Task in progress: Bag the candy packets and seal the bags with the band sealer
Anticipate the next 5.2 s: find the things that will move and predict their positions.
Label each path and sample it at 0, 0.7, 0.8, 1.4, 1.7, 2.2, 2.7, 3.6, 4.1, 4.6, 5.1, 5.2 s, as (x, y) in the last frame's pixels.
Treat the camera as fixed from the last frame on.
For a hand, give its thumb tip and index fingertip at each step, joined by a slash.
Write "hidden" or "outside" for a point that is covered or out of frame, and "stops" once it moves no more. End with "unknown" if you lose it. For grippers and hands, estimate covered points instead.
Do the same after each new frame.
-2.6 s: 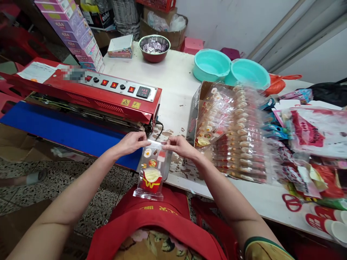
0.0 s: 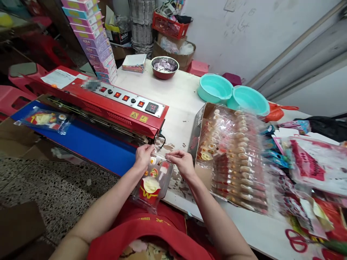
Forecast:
bagged fries-shaped candy packet: (153, 182) (119, 158) (113, 155) (64, 132) (64, 132) (64, 132) hidden hidden hidden hidden hidden hidden
bagged fries-shaped candy packet: (210, 149) (210, 149) (217, 151) (199, 175) (169, 180) (142, 173) (114, 155) (56, 125) (56, 125) hidden hidden hidden
bagged fries-shaped candy packet: hidden hidden hidden hidden (210, 145) (210, 145) (214, 146) (185, 171) (146, 172) (121, 154) (84, 135) (84, 135)
bagged fries-shaped candy packet: hidden hidden hidden hidden hidden hidden hidden hidden (207, 146) (212, 147) (225, 142) (201, 145)
left hand: (156, 144)/(155, 149) (116, 135)/(108, 132) unknown
right hand: (167, 155)/(169, 154) (207, 142)/(222, 132) (225, 147)/(232, 143) (222, 158)/(222, 158) (182, 155)/(182, 156) (157, 144)/(163, 144) (211, 140)/(223, 134) (201, 153)/(201, 153) (159, 147)/(166, 145) (206, 138)/(231, 138) (205, 148)/(244, 139) (185, 158)/(221, 140)

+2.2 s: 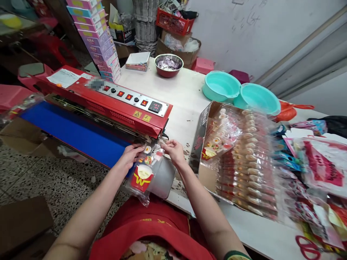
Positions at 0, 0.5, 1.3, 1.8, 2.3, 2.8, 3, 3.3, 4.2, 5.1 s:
bagged fries-shaped candy packet: (145, 173) (117, 154) (60, 124) (60, 124) hidden hidden hidden hidden hidden hidden
bagged fries-shaped candy packet: (215, 147) (220, 148) (191, 174) (149, 172) (125, 154) (88, 135) (88, 135) (88, 135) hidden hidden
bagged fries-shaped candy packet: hidden hidden hidden (214, 147) (219, 149) (234, 143) (208, 147) (171, 171) (141, 167) (71, 134)
bagged fries-shaped candy packet: hidden hidden hidden hidden hidden hidden hidden hidden (209, 145) (223, 142)
left hand: (148, 147)/(145, 146) (117, 135)/(107, 131) (188, 146)/(185, 144) (153, 145)/(150, 145) (125, 136)/(113, 132) (169, 154)/(163, 143) (189, 158)/(180, 141) (169, 164)/(169, 152) (145, 145)/(141, 143) (165, 156)/(163, 147)
right hand: (161, 144)/(167, 144) (218, 141)/(230, 135) (207, 155)/(208, 156) (163, 147)/(170, 145) (213, 138)/(239, 139) (211, 149)/(255, 141) (190, 159)/(229, 142) (186, 146)/(190, 136) (159, 140)/(163, 141) (204, 147)/(242, 140)

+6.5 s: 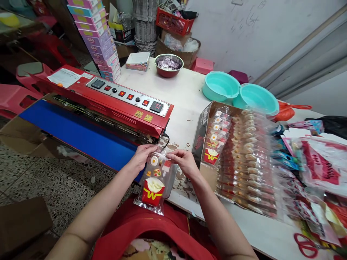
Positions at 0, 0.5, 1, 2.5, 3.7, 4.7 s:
bagged fries-shaped candy packet: (156, 182) (151, 176) (124, 158) (19, 107) hidden hidden
bagged fries-shaped candy packet: (213, 150) (213, 150) (220, 144) (159, 181) (106, 148) (106, 148)
bagged fries-shaped candy packet: hidden hidden hidden (212, 146) (214, 143) (176, 182)
left hand: (159, 148)/(158, 147) (156, 147)/(152, 146) (122, 137)/(114, 135) (161, 147)/(159, 147) (129, 139)/(119, 132) (170, 177)/(172, 162)
right hand: (168, 155)/(169, 155) (165, 149)/(169, 146) (212, 140)/(233, 139) (170, 153)/(171, 153) (202, 150)/(223, 144) (186, 153)/(185, 154)

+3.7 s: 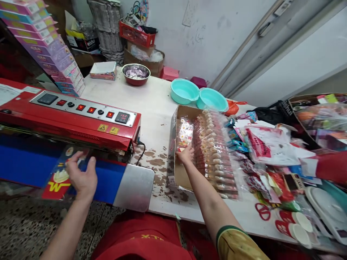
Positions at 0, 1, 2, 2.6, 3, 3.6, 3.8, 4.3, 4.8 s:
bagged fries-shaped candy packet: (184, 143) (139, 197) hidden (36, 167) (36, 167) (36, 167) hidden hidden hidden
bagged fries-shaped candy packet: hidden (181, 144) (181, 144) (188, 135) (150, 166) (128, 198) (124, 198) (99, 181) (61, 159)
left hand: (93, 158)/(81, 152) (141, 190)/(144, 173) unknown
right hand: (176, 151)/(192, 143) (153, 162)/(154, 161) (148, 141)/(152, 139) (178, 148)/(199, 137) (153, 170)/(173, 146) (140, 164)/(142, 163) (137, 162)/(142, 159) (164, 132)/(168, 130) (178, 135)/(192, 130)

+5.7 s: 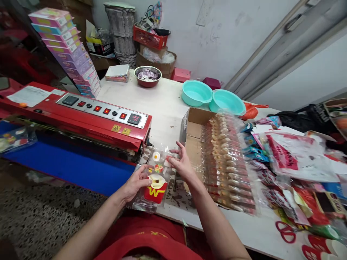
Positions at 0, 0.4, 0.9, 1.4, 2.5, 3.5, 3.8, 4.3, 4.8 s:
bagged fries-shaped candy packet: (156, 181) (143, 184) (133, 189) (133, 184) (134, 180) (133, 182) (137, 180) (135, 181) (135, 184)
left hand: (154, 182)/(154, 168) (139, 183)/(142, 168) (126, 191)/(134, 177) (111, 180)/(110, 171) (131, 186)/(131, 176) (130, 186)/(129, 177) (130, 186)/(129, 177) (128, 186)/(135, 171) (134, 178)/(134, 181)
right hand: (168, 156)/(177, 140) (156, 157)/(158, 158) (159, 176)/(157, 175) (157, 176)/(163, 179) (160, 172)/(164, 176) (154, 171)/(153, 166) (161, 170)/(161, 168) (158, 167)/(159, 163) (156, 169)/(158, 162)

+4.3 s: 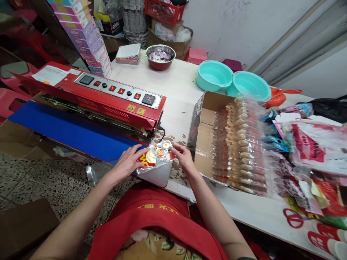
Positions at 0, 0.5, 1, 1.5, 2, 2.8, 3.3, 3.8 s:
bagged fries-shaped candy packet: (151, 157) (152, 159) (154, 163) (144, 173) (146, 175) (130, 157) (120, 144) hidden
left hand: (143, 162)/(149, 150) (148, 155)/(149, 158) (162, 152)/(161, 152) (164, 145)/(164, 147) (155, 144)/(152, 142) (136, 137)/(133, 136) (166, 146)/(163, 137) (260, 189)/(262, 187)
right hand: (171, 148)/(171, 145) (169, 149)/(171, 144) (168, 151)/(170, 145) (162, 154)/(160, 153) (162, 149)/(165, 150) (153, 132)/(159, 132) (235, 189)/(248, 184) (285, 203)/(289, 203)

